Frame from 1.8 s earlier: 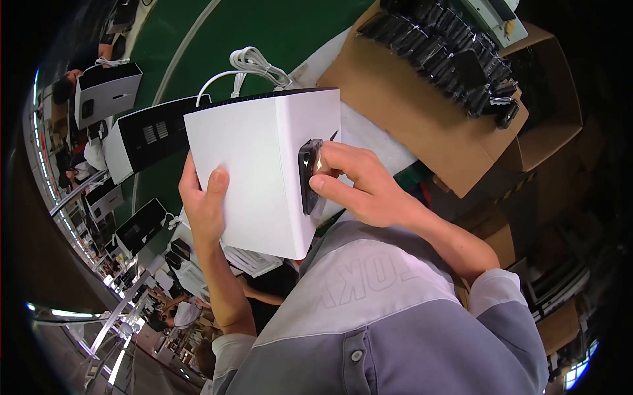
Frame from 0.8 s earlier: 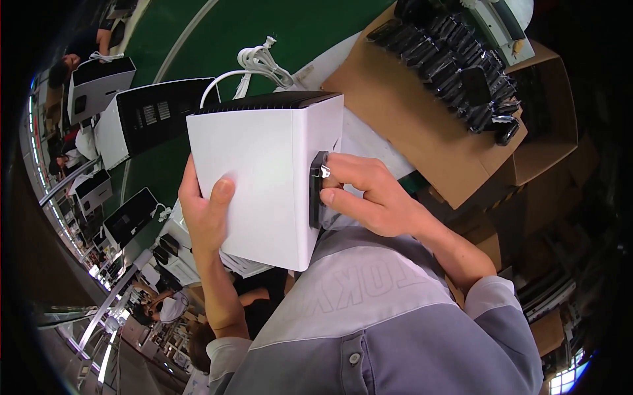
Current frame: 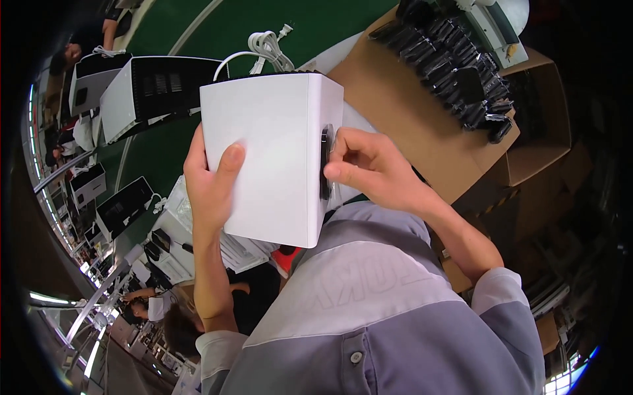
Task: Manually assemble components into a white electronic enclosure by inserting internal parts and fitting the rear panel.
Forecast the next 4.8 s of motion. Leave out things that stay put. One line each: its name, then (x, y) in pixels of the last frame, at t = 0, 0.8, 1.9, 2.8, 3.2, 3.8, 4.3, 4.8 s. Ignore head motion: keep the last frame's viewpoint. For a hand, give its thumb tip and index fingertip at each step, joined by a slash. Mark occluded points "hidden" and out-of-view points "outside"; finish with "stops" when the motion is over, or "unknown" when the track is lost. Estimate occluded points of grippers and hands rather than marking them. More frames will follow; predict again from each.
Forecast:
white electronic enclosure with cord: (269, 158) (267, 140) (256, 140) outside outside outside stops
white electronic enclosure with cord: (153, 94) (153, 94) (153, 94) (153, 94) (153, 94) (153, 94) (196, 2) (176, 44)
black control panel: (326, 161) (321, 156) (299, 152) outside hidden hidden hidden hidden
left hand: (240, 144)/(229, 118) (240, 136)/(232, 113) (211, 142)/(219, 137) unknown
right hand: (325, 169)/(344, 174) (388, 98)/(386, 75) (341, 124)/(359, 107) (356, 121)/(360, 98) (355, 127)/(357, 102) (355, 128)/(355, 105) (356, 124)/(358, 99) (341, 59)/(309, 70)

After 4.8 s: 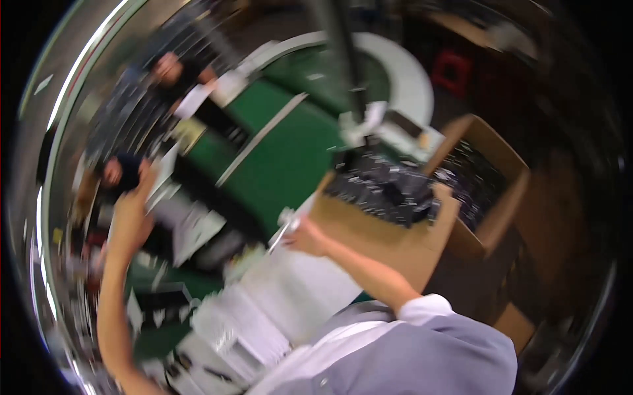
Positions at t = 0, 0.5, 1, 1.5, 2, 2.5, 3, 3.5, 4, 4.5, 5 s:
white electronic enclosure with cord: (203, 217) (281, 279) (301, 274) (292, 279) stops
white vented rear panel: hidden hidden hidden (232, 347) (195, 328) (256, 278) (296, 280) (297, 279) (291, 279) stops
left hand: (139, 212)/(155, 168) (236, 248)/(247, 232) (263, 250)/(253, 237) (261, 341)/(253, 345) (212, 372)/(203, 370) (197, 282)/(163, 275) (252, 249)/(249, 242) (258, 245)/(254, 246) (271, 239)/(262, 235) (264, 242)/(251, 228) (335, 324)/(330, 319)
right hand: (298, 216)/(282, 229) (307, 257)/(307, 252) (341, 249)/(338, 240) (354, 250)/(354, 244) (294, 258)/(284, 225) (338, 249)/(329, 247) (341, 313)/(341, 322) (335, 310)/(338, 323) (298, 320)/(287, 299) (306, 330)/(288, 312) (399, 249)/(397, 244)

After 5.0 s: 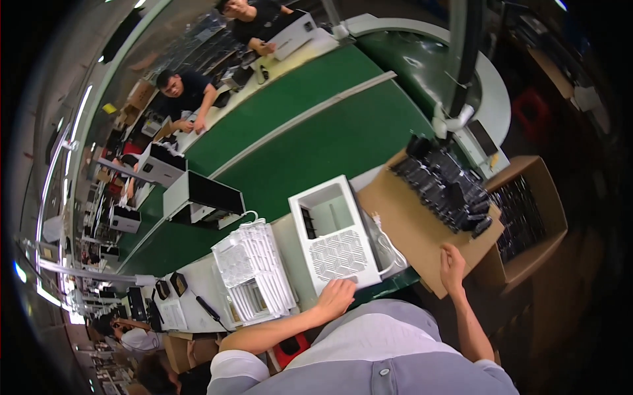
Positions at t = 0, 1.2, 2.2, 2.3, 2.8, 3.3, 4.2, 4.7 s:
white electronic enclosure with cord: (334, 237) (297, 216) (306, 212) stops
black control panel: (454, 196) (452, 193) (393, 242) (390, 241) (386, 240) (387, 241) (387, 230) (374, 236)
left hand: (353, 297)/(351, 290) (258, 200)/(258, 190) (384, 236)/(380, 225) (380, 235)/(374, 226) (376, 238)/(366, 234) (374, 241)/(364, 238) (377, 245)/(378, 243) (358, 246)/(357, 246)
right hand: (443, 252)/(443, 247) (462, 199)/(464, 196) (425, 246)/(412, 257) (417, 250)/(407, 260) (387, 253)/(388, 261) (403, 239)/(404, 244) (389, 234)/(387, 244) (398, 233)/(392, 244)

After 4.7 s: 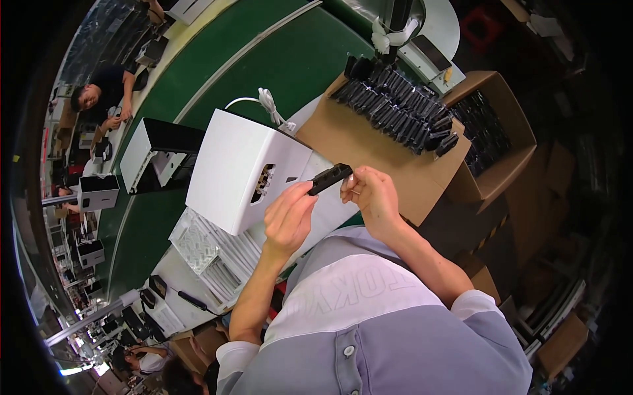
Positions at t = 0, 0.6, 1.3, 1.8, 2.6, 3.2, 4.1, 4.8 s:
white electronic enclosure with cord: (242, 170) (242, 170) (251, 177) (251, 178) (247, 184) (246, 187) (252, 189) (274, 120)
black control panel: (329, 179) (337, 169) (323, 173) (291, 166) (277, 169) (277, 169) (279, 178) hidden
left hand: (313, 195)/(311, 195) (281, 217)/(283, 214) (211, 168)/(217, 170) (222, 161)/(206, 148) (224, 159)/(211, 149) (228, 160)/(208, 147) (224, 163)/(211, 152) (262, 78)/(258, 90)
right hand: (358, 169)/(353, 183) (350, 166)/(346, 179) (327, 166)/(335, 182) (288, 161)/(301, 174) (279, 165)/(291, 172) (274, 165)/(292, 176) (329, 210)/(326, 203) (344, 179)/(344, 176)

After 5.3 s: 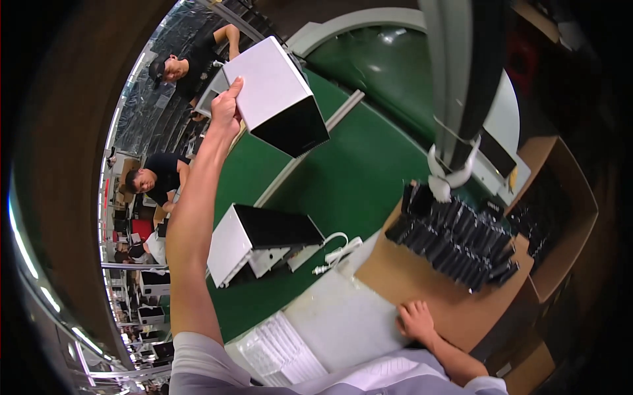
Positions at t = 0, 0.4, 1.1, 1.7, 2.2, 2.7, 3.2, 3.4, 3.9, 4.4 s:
white electronic enclosure with cord: (275, 97) (268, 109) (251, 130) stops
white electronic enclosure with cord: (262, 243) (262, 243) (259, 230) (249, 293) (345, 313) stops
white vented rear panel: hidden hidden (274, 362) (274, 362) (273, 363) (272, 364) (273, 360) (243, 376) (301, 381) (351, 326)
left hand: (238, 76)/(246, 83) (225, 97)/(232, 99) (249, 247)/(238, 213) (186, 298)/(180, 262) (311, 276)/(325, 261) (291, 362)/(278, 364) (293, 381)/(285, 381) outside outside (287, 316)/(282, 309)
right hand: (400, 320)/(401, 308) (401, 325)/(403, 314) (399, 321)/(400, 309) (354, 243)/(346, 247) (391, 297)/(393, 295) (423, 280)/(424, 266) (403, 292)/(401, 282) (377, 318)/(374, 296) (360, 357)/(364, 335) (416, 354)/(409, 353)

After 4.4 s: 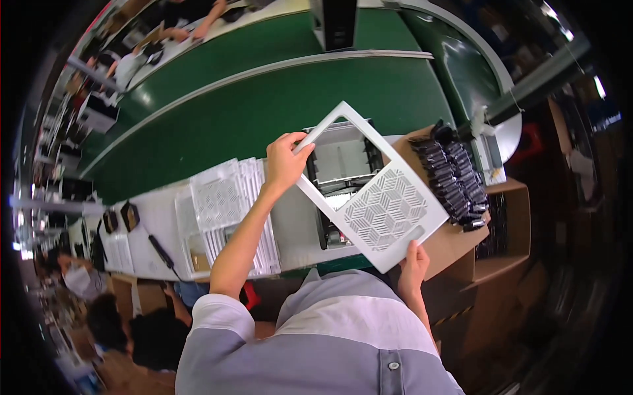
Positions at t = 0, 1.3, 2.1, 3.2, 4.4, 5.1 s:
white electronic enclosure with cord: (346, 183) (346, 183) (346, 183) (344, 169) (354, 170) (354, 170)
black control panel: hidden hidden hidden (465, 221) (446, 221) (426, 225)
white vented rear panel: (368, 188) (348, 185) (340, 183) hidden hidden hidden
left hand: (312, 146)/(307, 138) (336, 136)/(330, 127) (291, 166)/(286, 146) (339, 145)/(333, 141) (428, 237)/(435, 234) (410, 229)/(409, 226)
right hand: (415, 241)/(401, 243) (318, 227)/(329, 197) (305, 235)/(312, 207) (468, 222)/(463, 223) (456, 226)/(452, 231) (442, 217)/(435, 209)

